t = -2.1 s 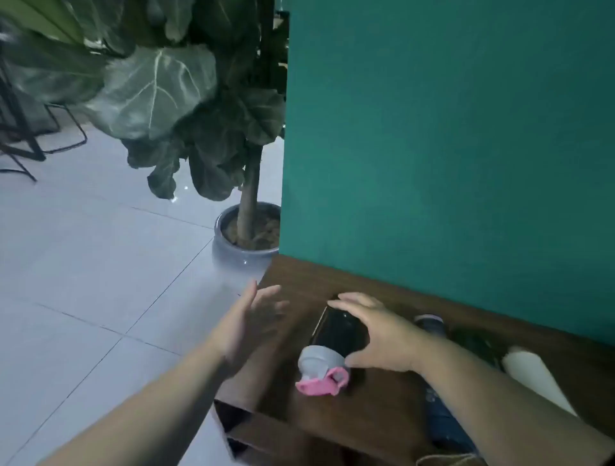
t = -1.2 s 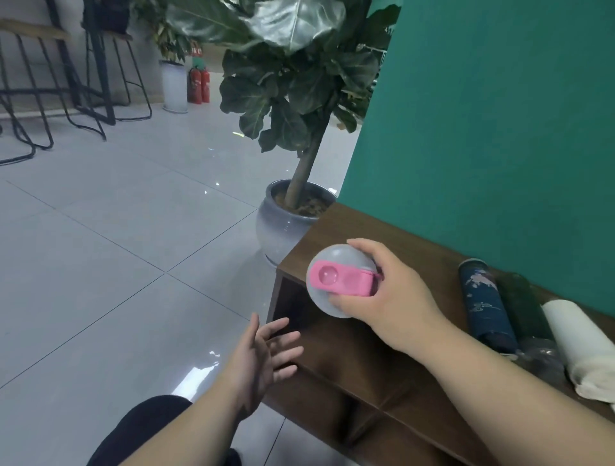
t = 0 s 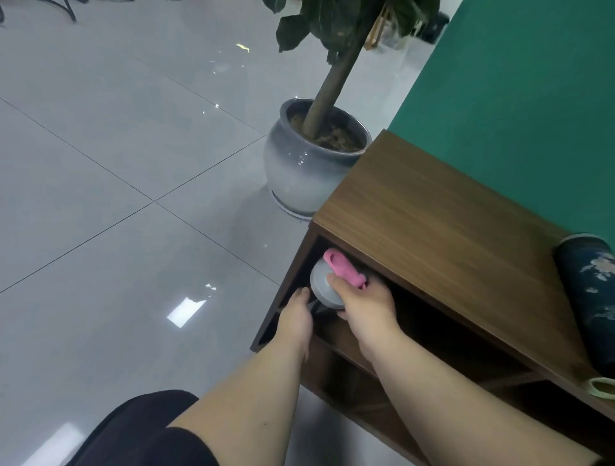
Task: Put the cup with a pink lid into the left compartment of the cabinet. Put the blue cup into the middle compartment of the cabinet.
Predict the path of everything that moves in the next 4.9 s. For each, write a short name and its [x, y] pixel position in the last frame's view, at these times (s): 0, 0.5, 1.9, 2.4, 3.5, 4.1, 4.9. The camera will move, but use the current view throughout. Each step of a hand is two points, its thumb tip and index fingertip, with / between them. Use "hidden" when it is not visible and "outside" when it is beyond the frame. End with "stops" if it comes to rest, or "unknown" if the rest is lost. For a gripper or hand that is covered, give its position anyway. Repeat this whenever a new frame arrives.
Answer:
blue patterned flask: [594, 303] [594, 303] [584, 283] [476, 390] [418, 343] [414, 338] [418, 344]
left hand: [306, 286]/[308, 286] [300, 285]/[300, 286] [377, 366]/[388, 382] [366, 344]/[399, 371] [400, 335]/[404, 345] [391, 331]/[397, 344] [432, 394]/[434, 406]
right hand: [327, 279]/[344, 274] [324, 282]/[339, 276] [587, 338]/outside outside [410, 346]/[435, 333] [405, 341]/[427, 330] outside

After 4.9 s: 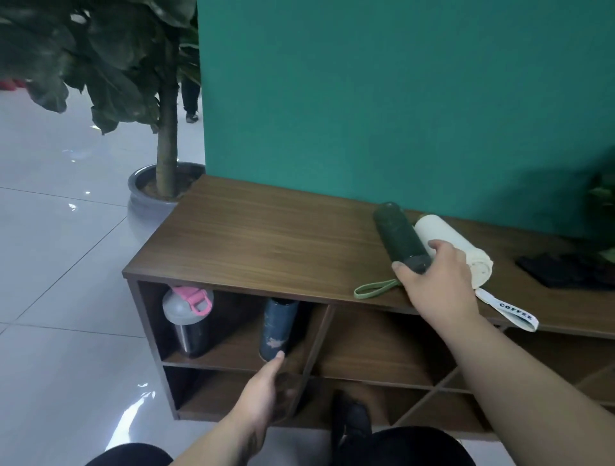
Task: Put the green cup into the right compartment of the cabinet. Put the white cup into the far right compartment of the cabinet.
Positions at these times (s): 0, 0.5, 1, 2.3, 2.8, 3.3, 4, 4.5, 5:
green bottle with strap: [403, 240] [374, 266] [390, 372] [346, 336] stops
white coffee tumbler: [452, 246] [452, 246] [452, 246] [452, 246] [452, 246] [453, 251] [423, 379] [415, 349] [417, 344]
left hand: [284, 359]/[293, 368] [287, 350]/[305, 359] [356, 398]/[368, 413] [329, 337]/[337, 346] [333, 362]/[356, 374] [345, 353]/[367, 373] [405, 363]/[414, 378] [407, 336]/[408, 354] [407, 330]/[415, 344]
right hand: [396, 263]/[429, 246] [392, 300]/[411, 256] [396, 400]/[431, 326] [338, 338]/[353, 322] [438, 317]/[450, 303] [440, 266]/[493, 255] [417, 390]/[450, 340] [413, 355]/[432, 326] [414, 343]/[436, 322]

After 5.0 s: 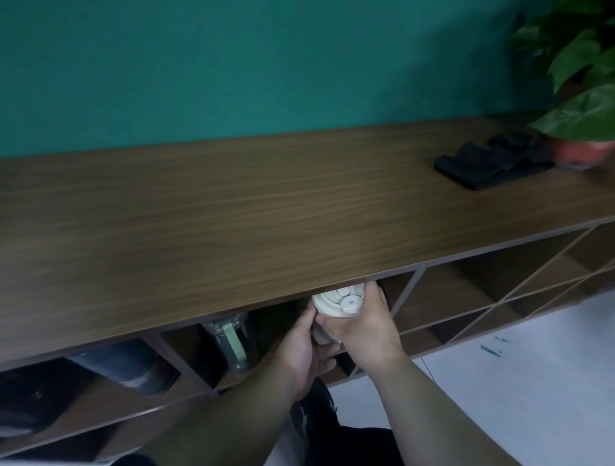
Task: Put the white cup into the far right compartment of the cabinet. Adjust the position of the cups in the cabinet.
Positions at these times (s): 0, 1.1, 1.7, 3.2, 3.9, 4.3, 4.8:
blue patterned flask: [127, 365] [127, 365] [127, 365] [127, 365] [109, 369] [100, 371] [81, 375]
left hand: [315, 298]/[334, 307] [316, 307]/[320, 296] [218, 347]/[222, 342] [185, 375]/[219, 377] [71, 363]/[102, 347] [80, 359]/[109, 358] [38, 400]/[74, 401]
right hand: [319, 319]/[346, 279] [325, 332]/[353, 285] [234, 363]/[259, 304] [212, 390]/[248, 346] [80, 384]/[119, 336] [73, 377]/[118, 348] outside/[90, 433]

